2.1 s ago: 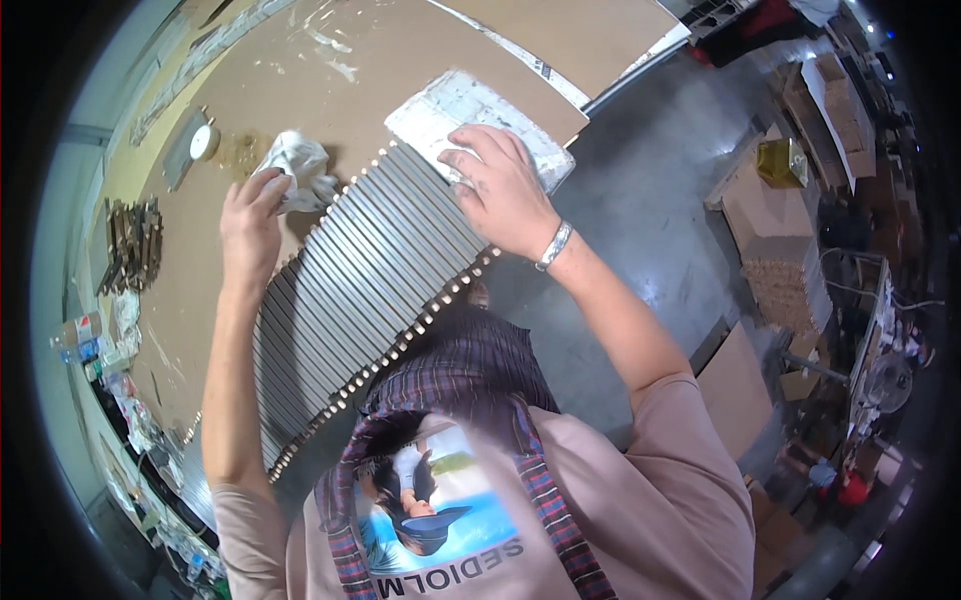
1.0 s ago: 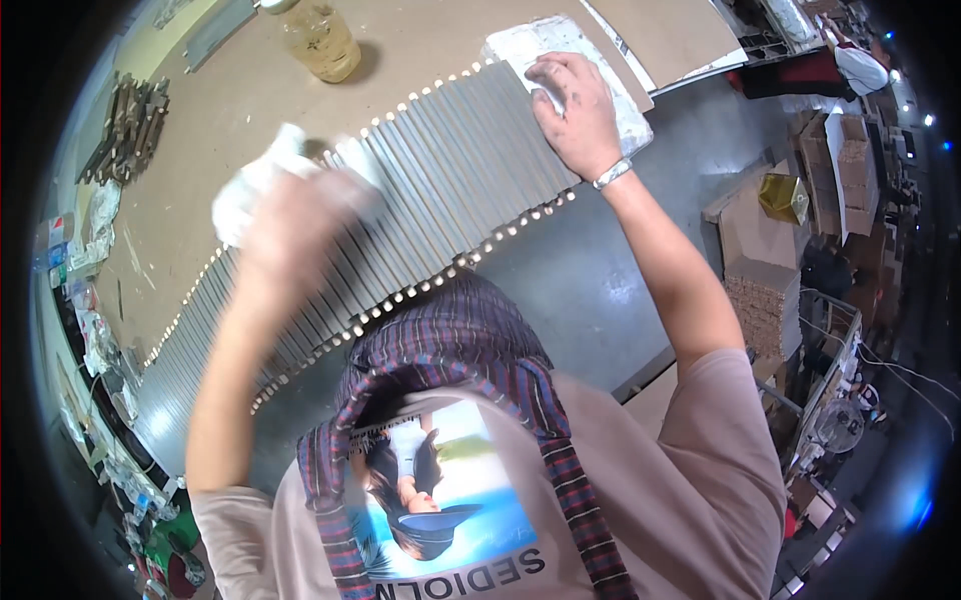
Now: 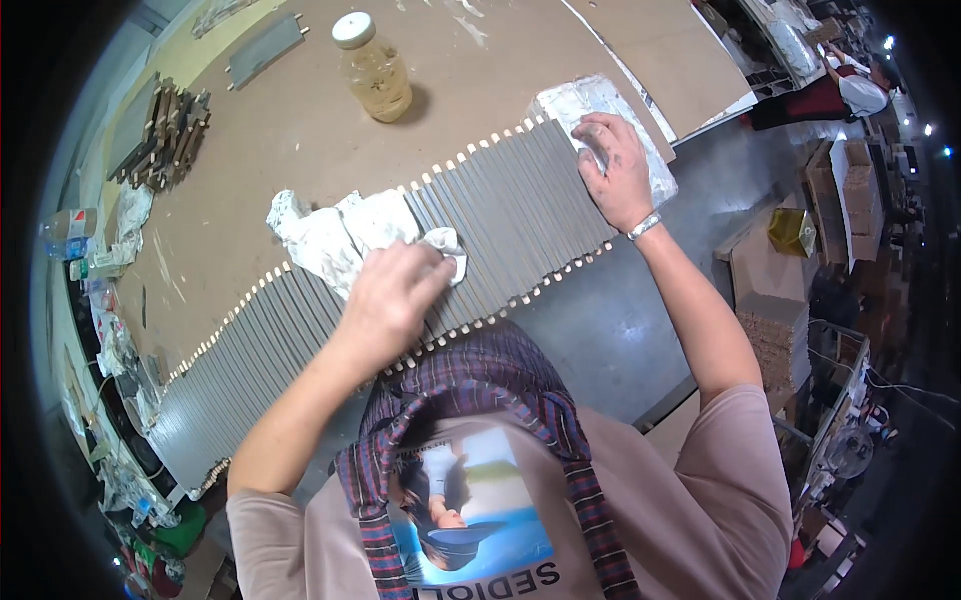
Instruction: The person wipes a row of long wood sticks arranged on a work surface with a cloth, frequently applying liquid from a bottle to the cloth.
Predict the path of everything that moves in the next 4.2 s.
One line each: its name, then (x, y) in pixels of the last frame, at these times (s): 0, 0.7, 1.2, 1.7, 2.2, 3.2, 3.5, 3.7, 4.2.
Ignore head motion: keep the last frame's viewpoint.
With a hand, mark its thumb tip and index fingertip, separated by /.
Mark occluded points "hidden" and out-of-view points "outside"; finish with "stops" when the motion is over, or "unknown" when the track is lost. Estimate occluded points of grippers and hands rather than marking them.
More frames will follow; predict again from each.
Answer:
stained white cloth: (357, 234) (361, 227) (356, 220) (349, 172) (369, 214) (367, 221) (370, 238) (364, 180) (360, 206)
left hand: (407, 266)/(432, 245) (426, 274)/(439, 251) (408, 268)/(424, 249) (337, 194)/(351, 175) (400, 247)/(415, 231) (424, 273)/(432, 255) (427, 283)/(436, 263) (354, 206)/(366, 193) (396, 235)/(410, 223)

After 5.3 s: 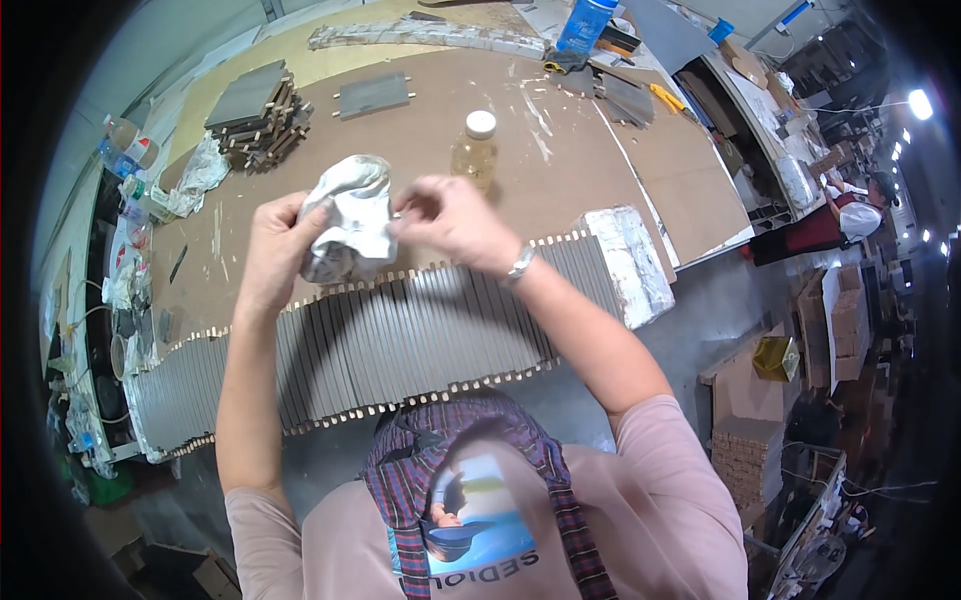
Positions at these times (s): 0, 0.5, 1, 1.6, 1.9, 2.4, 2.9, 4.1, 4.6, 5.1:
stained white cloth: (351, 216) (378, 223) (423, 227) (411, 225) (396, 232) (410, 235) (405, 237) (417, 209) (401, 294) (292, 238)
white-capped bottle of yellow liquid: (475, 159) (475, 159) (475, 159) (482, 164) (445, 160) (474, 178) (478, 179) stops
left hand: (332, 206)/(337, 216) (347, 231)/(344, 226) (384, 255)/(378, 228) (391, 230)/(393, 212) (382, 226)/(379, 193) (379, 208)/(400, 196) (374, 220)/(387, 206) (452, 255)/(479, 242) (415, 341)/(449, 333) (349, 276)/(371, 263)
right hand: (407, 224)/(410, 216) (449, 193)/(451, 182) (459, 215)/(439, 212) (468, 186)/(492, 149) (448, 193)/(455, 145) (483, 180)/(468, 163) (481, 180)/(468, 160) (582, 260)/(569, 240) (579, 259)/(567, 242) (494, 287)/(506, 255)

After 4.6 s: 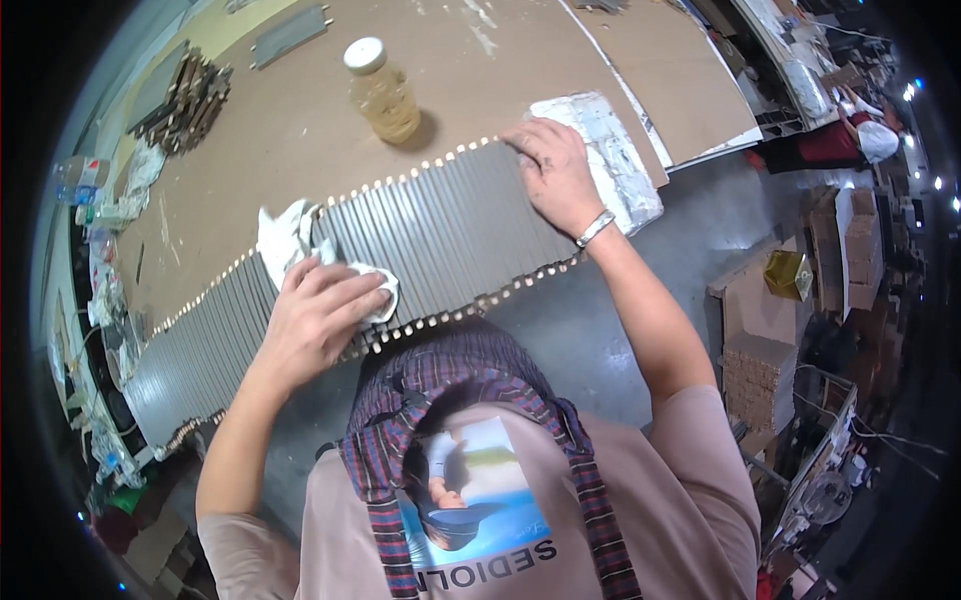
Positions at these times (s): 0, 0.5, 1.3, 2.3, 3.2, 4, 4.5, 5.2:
stained white cloth: (303, 247) (193, 223) (225, 298) (238, 279) (307, 255) (282, 275) (269, 256) (278, 276)
left hand: (332, 295)/(363, 279) (258, 240)/(274, 220) (258, 337)/(271, 339) (246, 282)/(246, 276) (316, 207)/(322, 198) (336, 330)/(352, 326) (344, 303)/(341, 297) (344, 296)/(340, 294)
right hand: (525, 161)/(507, 143) (413, 212)/(421, 171) (422, 204)/(434, 170) (420, 204)/(436, 167) (347, 329)/(362, 282) (373, 333)/(388, 286) stops

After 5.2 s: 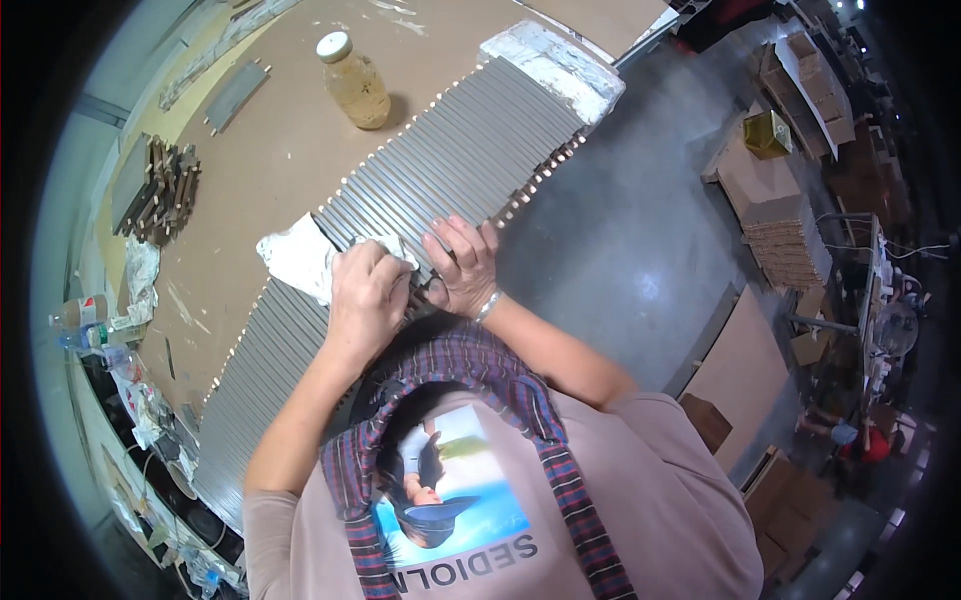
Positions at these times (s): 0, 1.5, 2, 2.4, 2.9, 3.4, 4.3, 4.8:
stained white cloth: (315, 259) (216, 248) (210, 321) (208, 285) (288, 293) (253, 294) (210, 338) (235, 333)
left hand: (385, 254)/(381, 253) (239, 288)/(242, 270) (234, 348)/(236, 328) (252, 303)/(252, 290) (258, 309)/(253, 286) (242, 299)/(241, 286) (214, 366)/(217, 348) (209, 344)/(204, 323)
right hand: (427, 283)/(421, 237) (424, 290)/(415, 245) (435, 287)/(430, 240) (382, 326)/(382, 283) (337, 326)/(326, 283) (274, 313)/(265, 291) (203, 278)/(208, 282) (218, 292)/(206, 265)

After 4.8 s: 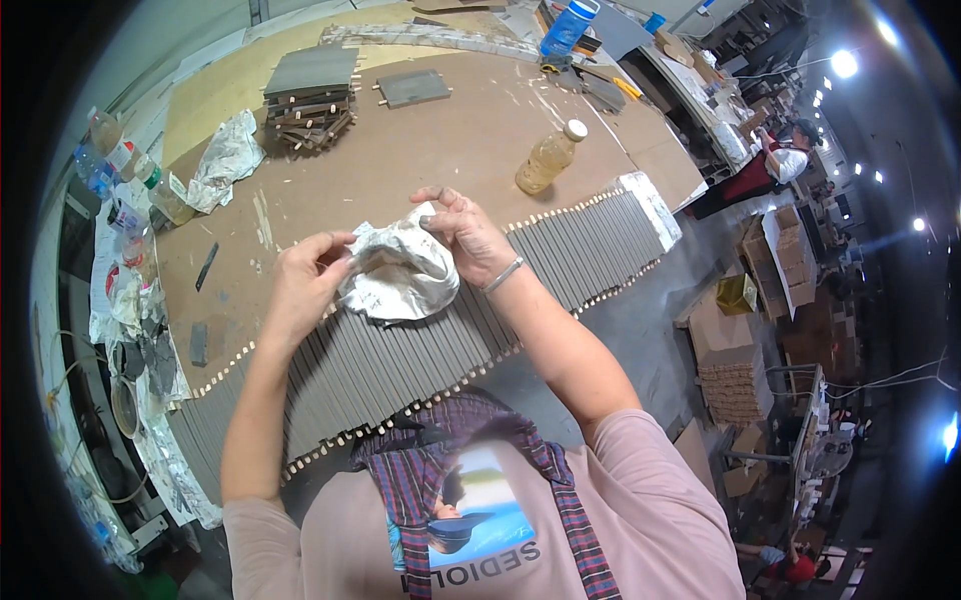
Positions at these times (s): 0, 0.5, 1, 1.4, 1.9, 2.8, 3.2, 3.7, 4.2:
stained white cloth: (399, 271) (386, 247) (361, 231) (378, 228) (385, 240) (408, 203) (434, 215) (415, 223) (417, 228)
white-capped bottle of yellow liquid: (548, 160) (548, 160) (548, 160) (548, 160) (548, 160) (491, 143) (490, 175) (495, 152) (495, 151)
left hand: (355, 265)/(357, 244) (309, 215)/(319, 218) (309, 197)/(320, 199) (323, 196)/(322, 172) (357, 239)/(368, 217) (391, 197)/(392, 178) (423, 192)/(423, 166) (381, 187)/(399, 176) (382, 194)/(401, 184)
right hand: (423, 226)/(413, 198) (449, 211)/(444, 173) (470, 220)/(459, 188) (424, 223)/(420, 228) (500, 172)/(521, 162) (479, 170)/(491, 125) (489, 178)/(480, 158) (491, 155)/(479, 143) (491, 153)/(477, 143)

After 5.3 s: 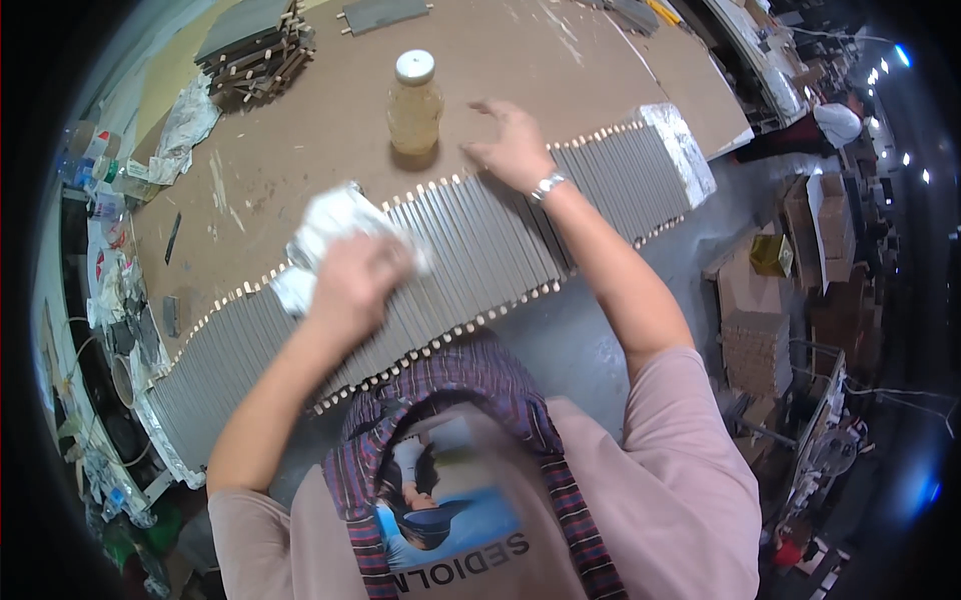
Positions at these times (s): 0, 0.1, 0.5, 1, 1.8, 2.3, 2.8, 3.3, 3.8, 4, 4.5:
stained white cloth: (339, 229) (319, 205) (373, 241) (343, 187) (383, 212) (366, 227) (353, 222) (341, 211) (352, 250) (342, 213) (357, 276)
left hand: (387, 267)/(404, 255) (381, 253)/(399, 240) (412, 282)/(443, 276) (413, 211)/(432, 209) (400, 261)/(414, 261) (404, 260)/(410, 251) (399, 261)/(401, 253) (389, 250)/(389, 245) (396, 291)/(400, 279) (382, 261)/(389, 255) (413, 322)/(420, 316)
right hand: (463, 148)/(476, 105) (496, 161)/(509, 125) (522, 173)/(538, 151) (529, 173)/(539, 152) (529, 173)/(533, 158) (534, 170)/(538, 157) (518, 174)/(533, 151) (511, 180)/(527, 149) (508, 186)/(528, 151) stops

